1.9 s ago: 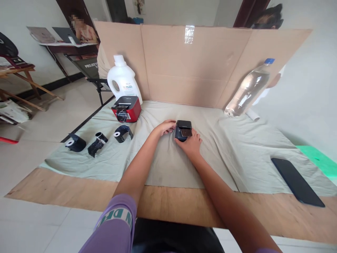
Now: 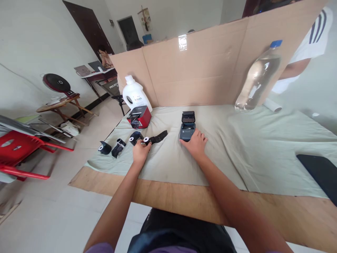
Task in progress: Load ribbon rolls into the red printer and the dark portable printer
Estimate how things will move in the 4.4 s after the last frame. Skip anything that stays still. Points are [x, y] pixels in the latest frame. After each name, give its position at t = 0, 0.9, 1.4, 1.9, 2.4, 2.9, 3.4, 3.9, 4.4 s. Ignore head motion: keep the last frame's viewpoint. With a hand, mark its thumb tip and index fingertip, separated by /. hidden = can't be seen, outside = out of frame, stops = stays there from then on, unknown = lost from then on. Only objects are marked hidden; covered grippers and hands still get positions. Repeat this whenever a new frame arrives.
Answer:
black ribbon roll with white core: [135, 138] [133, 137] [139, 135] [181, 133] [189, 125] [188, 126] [188, 126] stops
left hand: [151, 143]/[147, 142] [134, 141]/[133, 141] [148, 136]/[139, 134] [185, 132]/[182, 131] [185, 137]/[189, 134] [185, 137]/[189, 134] [184, 137]/[189, 134] [184, 137]/[189, 134] [156, 132]/[154, 124]
right hand: [182, 139]/[196, 129] [182, 139]/[196, 129] [188, 127]/[194, 119] [184, 132]/[181, 130] [193, 123]/[190, 120] [190, 123]/[188, 120] [190, 123]/[189, 121] [192, 125]/[191, 124] [197, 121]/[199, 119]

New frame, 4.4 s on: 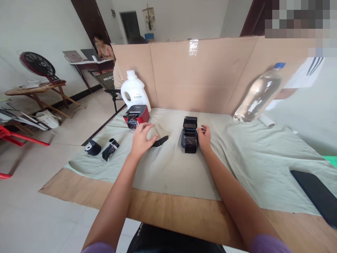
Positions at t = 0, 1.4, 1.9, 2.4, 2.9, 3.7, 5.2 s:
dark portable printer: [190, 135] [190, 135] [190, 136] [190, 138] [190, 138] [189, 138] [250, 131]
black ribbon roll with white core: [150, 143] [124, 145] stops
black ribbon roll with white core: [190, 134] [190, 134] [190, 134] [190, 140] [189, 142] [190, 144] hidden
left hand: [156, 135]/[155, 126] [133, 144]/[124, 139] [181, 145]/[176, 135] [188, 149]/[183, 140] [187, 151]/[184, 142] [186, 151]/[184, 142] [254, 135]/[245, 130]
right hand: [199, 128]/[201, 126] [198, 129]/[198, 126] [198, 125]/[198, 123] [198, 127]/[195, 125] [197, 132]/[193, 126] [193, 134]/[191, 126] [260, 123]/[253, 126]

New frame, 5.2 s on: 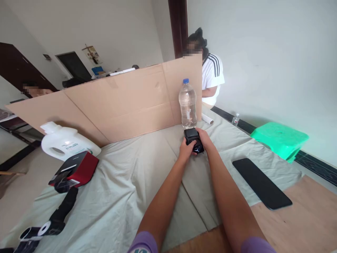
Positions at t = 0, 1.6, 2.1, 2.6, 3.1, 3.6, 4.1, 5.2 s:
red printer with black lid: [75, 171] [93, 156] [133, 164] [137, 169] [136, 169] [137, 170] [135, 171] [134, 166]
left hand: [196, 141]/[191, 137] [74, 163]/[79, 160] [117, 186]/[117, 169] [120, 200]/[121, 174] [119, 198]/[119, 174] [115, 188]/[113, 173] [114, 194]/[121, 176] [130, 166]/[135, 162]
right hand: [196, 128]/[194, 132] [83, 165]/[101, 142] unknown

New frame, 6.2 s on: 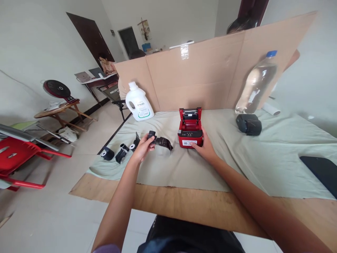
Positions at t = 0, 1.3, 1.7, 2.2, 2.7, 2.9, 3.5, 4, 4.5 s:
black ribbon roll with white core: [152, 138] [143, 145] [145, 145] [128, 149] [122, 159] [124, 161] [120, 163] stops
left hand: [156, 137]/[153, 137] [148, 144]/[145, 144] [151, 146]/[147, 145] [133, 150]/[130, 146] [125, 161]/[121, 159] [128, 162]/[123, 160] [126, 165]/[119, 164] stops

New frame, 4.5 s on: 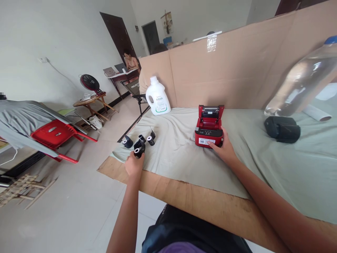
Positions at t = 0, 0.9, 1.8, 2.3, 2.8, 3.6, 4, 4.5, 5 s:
red printer with black lid: [209, 129] [210, 129] [208, 117] [208, 117] [208, 117] [208, 117] [208, 117] [208, 117] [210, 119]
black ribbon roll with white core: [151, 141] [156, 137] [186, 104] [195, 112] [197, 115] [207, 119] [207, 123] [209, 124] [210, 123]
left hand: [143, 153]/[137, 153] [157, 139]/[154, 135] [186, 104]/[184, 100] [196, 118]/[195, 110] [199, 128]/[204, 113] [204, 130]/[204, 118] [206, 138]/[209, 130] [206, 132]/[210, 134] [204, 132]/[210, 136]
right hand: [209, 142]/[221, 125] [209, 142]/[221, 126] [205, 119]/[202, 119] [209, 112]/[205, 112] [201, 115]/[196, 118] [209, 122]/[212, 120] [211, 125]/[209, 122] [212, 122]/[211, 125] [221, 113]/[219, 115]

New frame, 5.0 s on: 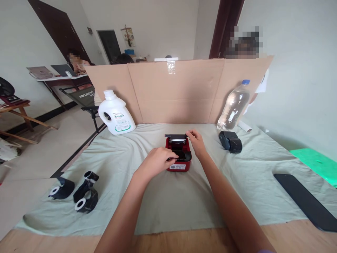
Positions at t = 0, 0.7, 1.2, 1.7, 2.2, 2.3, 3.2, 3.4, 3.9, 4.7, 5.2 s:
red printer with black lid: [179, 153] [177, 151] [177, 152] [177, 153] [177, 154] [177, 155] [177, 155] [175, 155] [149, 147] [120, 138] [120, 138]
left hand: [173, 159]/[179, 161] [168, 148]/[166, 140] [168, 149]/[167, 140] [168, 149]/[167, 140] [168, 149]/[167, 141] [168, 149]/[167, 141] [169, 149]/[170, 143] [167, 150]/[169, 144] unknown
right hand: [186, 133]/[185, 135] [188, 147]/[186, 137] [187, 149]/[186, 137] [187, 148]/[186, 138] [188, 148]/[187, 139] [188, 148]/[187, 139] [189, 158]/[185, 149] [178, 171]/[184, 151] unknown

